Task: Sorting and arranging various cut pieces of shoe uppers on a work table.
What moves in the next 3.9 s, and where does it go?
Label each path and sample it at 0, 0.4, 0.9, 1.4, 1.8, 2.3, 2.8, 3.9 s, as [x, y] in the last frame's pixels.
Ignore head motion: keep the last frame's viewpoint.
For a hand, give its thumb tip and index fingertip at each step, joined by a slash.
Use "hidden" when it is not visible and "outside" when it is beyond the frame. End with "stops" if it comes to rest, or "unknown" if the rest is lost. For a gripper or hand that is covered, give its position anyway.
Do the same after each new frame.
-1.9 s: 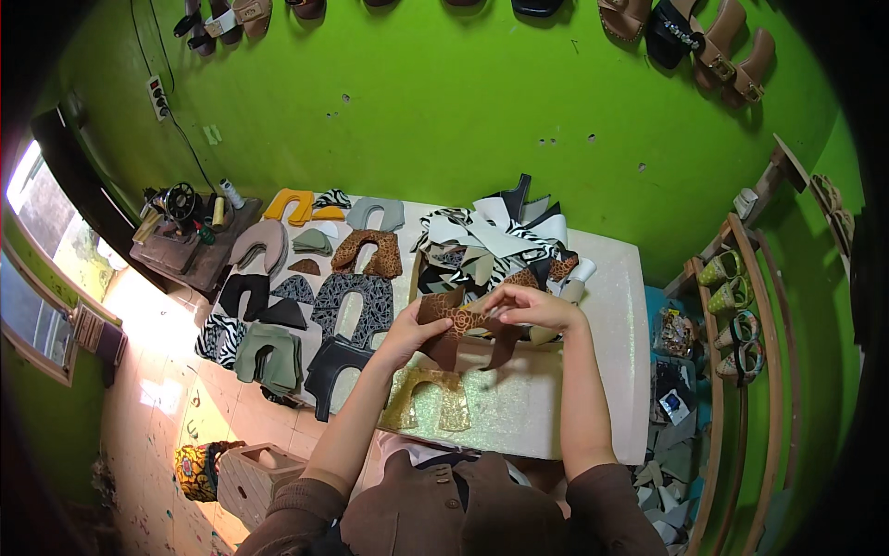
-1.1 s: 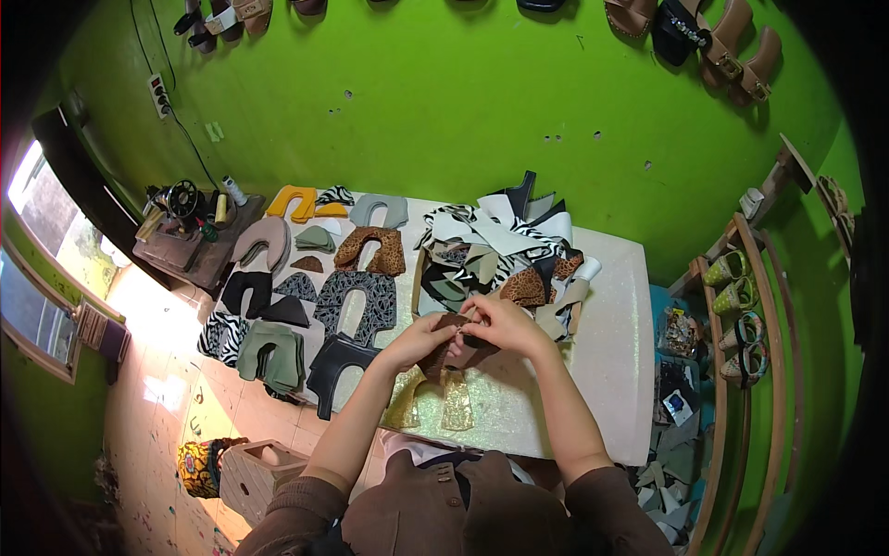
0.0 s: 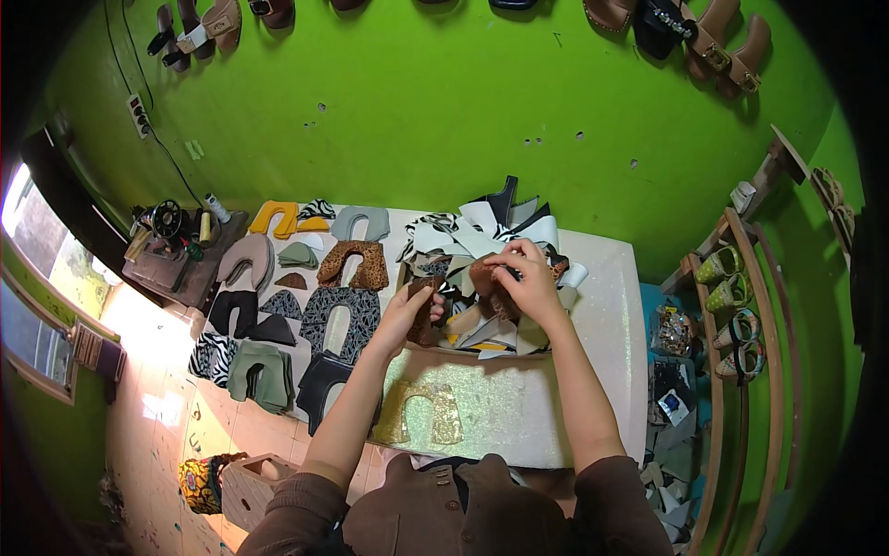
brown leopard-print shoe upper: [422, 309] [447, 318] [444, 329] [414, 328] [349, 311] [307, 313] [304, 303] [369, 260]
brown leopard-print shoe upper: [490, 284] [447, 281] [443, 307] [410, 315] [332, 293] [287, 294] [279, 290] [356, 248]
left hand: [429, 288]/[434, 289] [456, 298]/[446, 277] [456, 309]/[453, 301] [401, 301]/[423, 302] [343, 292]/[364, 292] [296, 288]/[327, 296] [293, 290]/[304, 298] [351, 257]/[348, 241]
right hand: [499, 272]/[493, 263] [476, 264]/[476, 257] [462, 301]/[460, 285] [452, 295]/[459, 292] [378, 298]/[386, 294] [345, 294]/[352, 294] [316, 319]/[319, 308] [388, 268]/[401, 252]

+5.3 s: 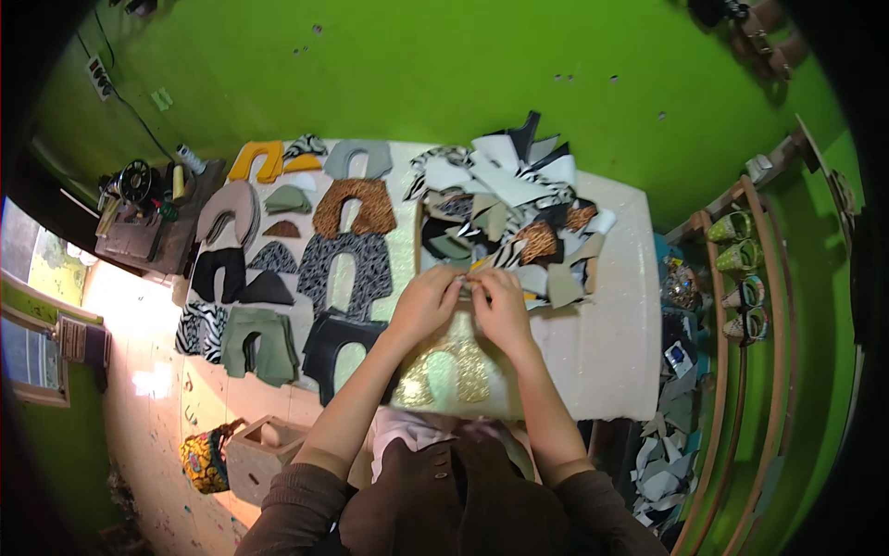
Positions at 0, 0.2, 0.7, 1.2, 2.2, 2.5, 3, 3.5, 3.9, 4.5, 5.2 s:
brown leopard-print shoe upper: [538, 242] [538, 242] [533, 229] [533, 221] [529, 239] [511, 229] [429, 227] [433, 233] [435, 245] [460, 260] [452, 247]
brown leopard-print shoe upper: hidden hidden hidden hidden hidden [520, 262] [502, 249] [508, 227] [514, 222] [506, 224] [521, 251]
left hand: [459, 283]/[462, 273] [479, 287]/[483, 280] [490, 265]/[490, 258] [492, 254]/[485, 236] [512, 245]/[511, 232] [494, 248]/[493, 241] [436, 224]/[441, 220] [431, 227]/[437, 223] [412, 220]/[438, 219] [438, 237]/[453, 222] [420, 218]/[452, 215]
right hand: [476, 288]/[474, 280] [506, 291]/[502, 284] [533, 244]/[524, 221] [539, 233]/[546, 200] [530, 244]/[535, 226] [534, 224]/[537, 216] [501, 253]/[509, 238] [524, 235]/[515, 220] [532, 229]/[509, 192] [537, 238]/[525, 206] [558, 269]/[529, 227]

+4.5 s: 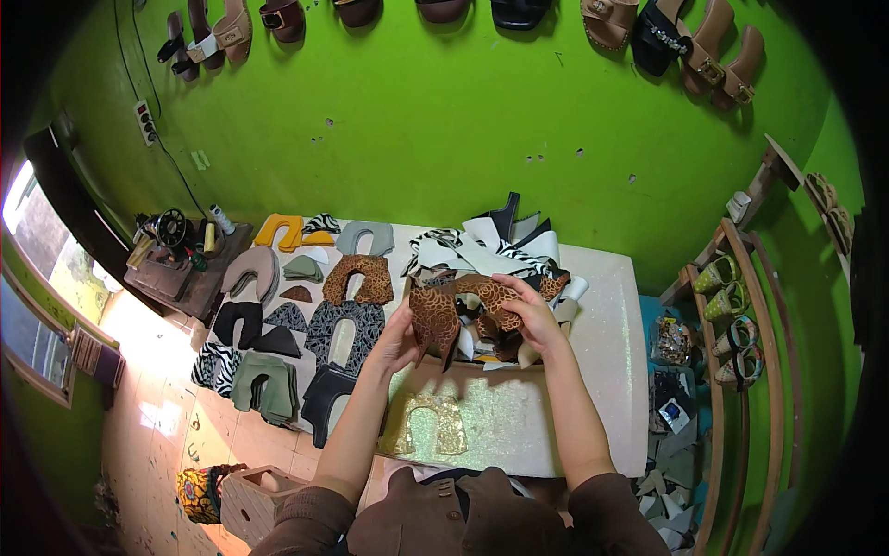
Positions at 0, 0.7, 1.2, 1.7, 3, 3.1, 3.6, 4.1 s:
brown leopard-print shoe upper: [432, 322] [429, 313] [432, 331] [450, 330] [350, 344] [344, 338] [338, 307] [358, 281]
brown leopard-print shoe upper: [475, 293] [483, 315] [476, 297] [478, 322] [361, 334] [355, 330] [344, 307] [362, 280]
left hand: [412, 302]/[430, 292] [403, 288]/[432, 287] [373, 298]/[442, 299] [454, 320]/[460, 318] [349, 325]/[365, 336] [339, 321]/[352, 331] [314, 305]/[326, 313] [334, 278]/[341, 289]
right hand: [503, 304]/[493, 277] [498, 324]/[476, 290] [495, 314]/[482, 278] [517, 330]/[508, 299] [371, 336]/[381, 348] [359, 335]/[362, 343] [353, 321]/[347, 313] [383, 296]/[382, 292]

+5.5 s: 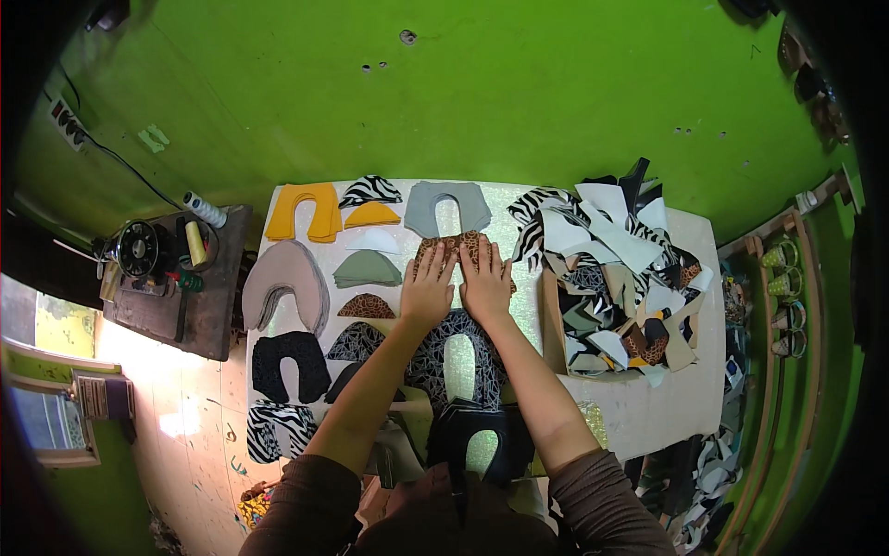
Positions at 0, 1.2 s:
left hand: [450, 285]/[450, 255] [605, 367]/[598, 345]
right hand: [465, 282]/[464, 245] [614, 335]/[616, 324]

